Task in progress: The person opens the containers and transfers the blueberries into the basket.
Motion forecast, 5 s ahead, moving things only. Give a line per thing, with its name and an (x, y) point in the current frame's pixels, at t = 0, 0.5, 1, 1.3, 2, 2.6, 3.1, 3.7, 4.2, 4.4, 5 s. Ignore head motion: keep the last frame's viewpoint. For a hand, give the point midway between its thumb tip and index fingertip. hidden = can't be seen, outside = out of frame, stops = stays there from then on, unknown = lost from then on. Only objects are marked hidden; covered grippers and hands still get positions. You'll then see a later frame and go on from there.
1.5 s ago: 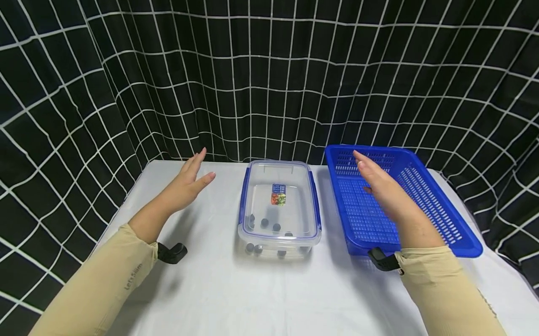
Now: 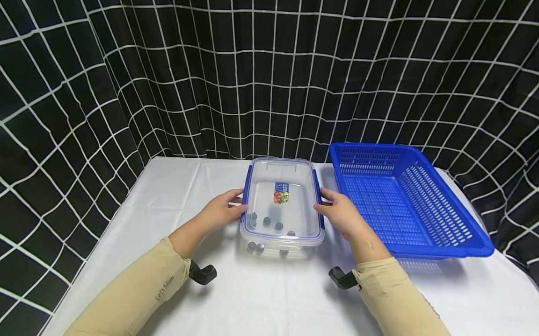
left hand: (261, 196) (259, 196) (260, 194) (258, 193) (259, 194) (258, 192) (255, 195) (257, 197) (249, 194) (253, 192) (260, 195)

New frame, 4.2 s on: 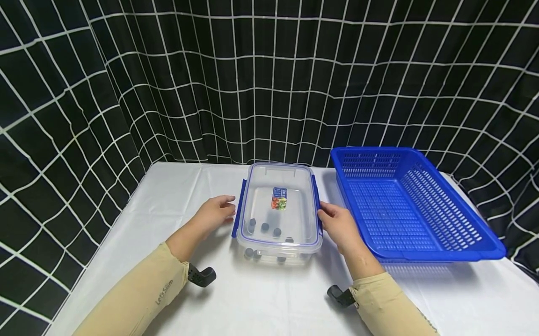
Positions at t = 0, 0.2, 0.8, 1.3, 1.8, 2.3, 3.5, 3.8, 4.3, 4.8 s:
left hand: (250, 199) (254, 196) (261, 199) (261, 199) (261, 200) (260, 200) (267, 207) stops

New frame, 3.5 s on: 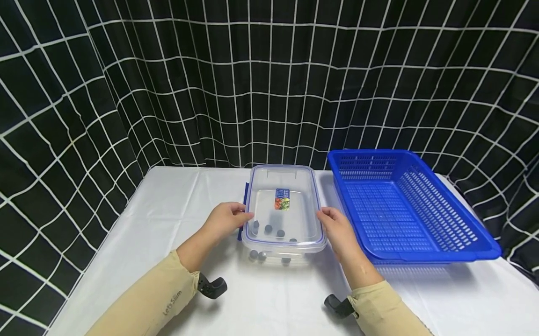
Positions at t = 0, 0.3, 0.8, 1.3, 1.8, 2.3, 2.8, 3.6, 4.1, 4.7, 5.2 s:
clear plastic lid with blue seal and label: (283, 204) (284, 203) (284, 204) (284, 204) (283, 203) (284, 201) (281, 196) (250, 181) (214, 189) (187, 207) (188, 223)
left hand: (265, 209) (264, 209) (263, 209) (264, 209) (265, 209) (264, 207) (261, 204) (230, 191) (198, 200) (174, 216) (178, 229)
right hand: (325, 207) (325, 207) (324, 207) (325, 206) (324, 206) (325, 205) (323, 198) (297, 190) (264, 197) (233, 220) (229, 236)

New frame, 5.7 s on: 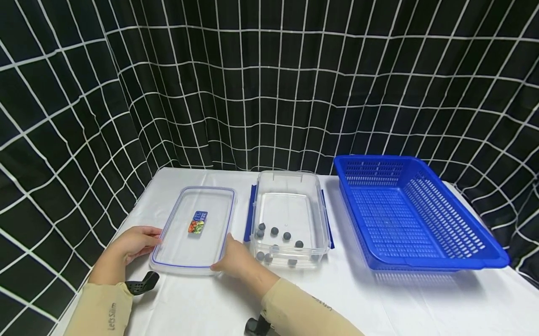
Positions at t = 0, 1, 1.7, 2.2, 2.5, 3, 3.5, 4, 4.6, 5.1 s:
left hand: (186, 232) (192, 212) (233, 197) (258, 202) (266, 207) (267, 209) stops
right hand: (237, 242) (232, 225) (274, 200) (295, 195) (302, 196) (311, 192) (315, 188) (314, 181) (294, 186) (282, 201)

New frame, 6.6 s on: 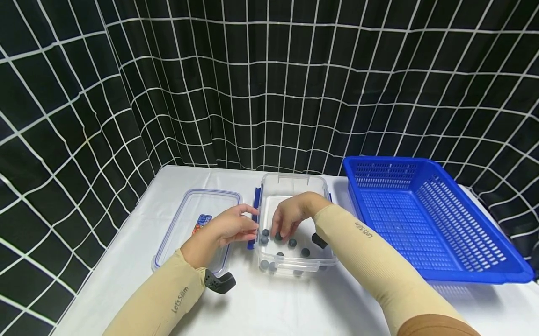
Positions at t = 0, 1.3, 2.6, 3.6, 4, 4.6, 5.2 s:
blueberry: (279, 237) (297, 193) (391, 201) (406, 214) stops
right hand: (290, 229) (306, 193) (389, 196) (404, 197) (406, 194) (386, 176) (327, 178)

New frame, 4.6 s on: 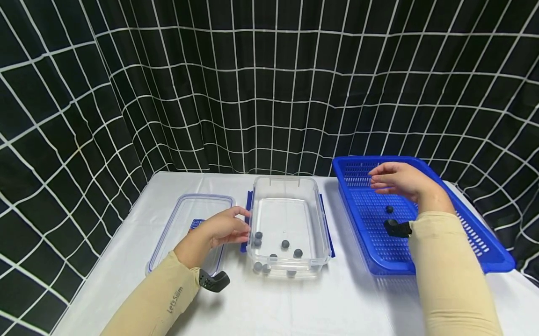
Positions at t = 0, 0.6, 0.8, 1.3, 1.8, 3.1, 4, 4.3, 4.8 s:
blueberry: (259, 235) (259, 235) (259, 235) (259, 235) (259, 235) (259, 231) (259, 208) (270, 195) (308, 170)
right hand: (373, 174) (315, 178) (301, 181) (278, 200) (274, 212) (274, 225) (273, 205) (283, 194) (316, 170)

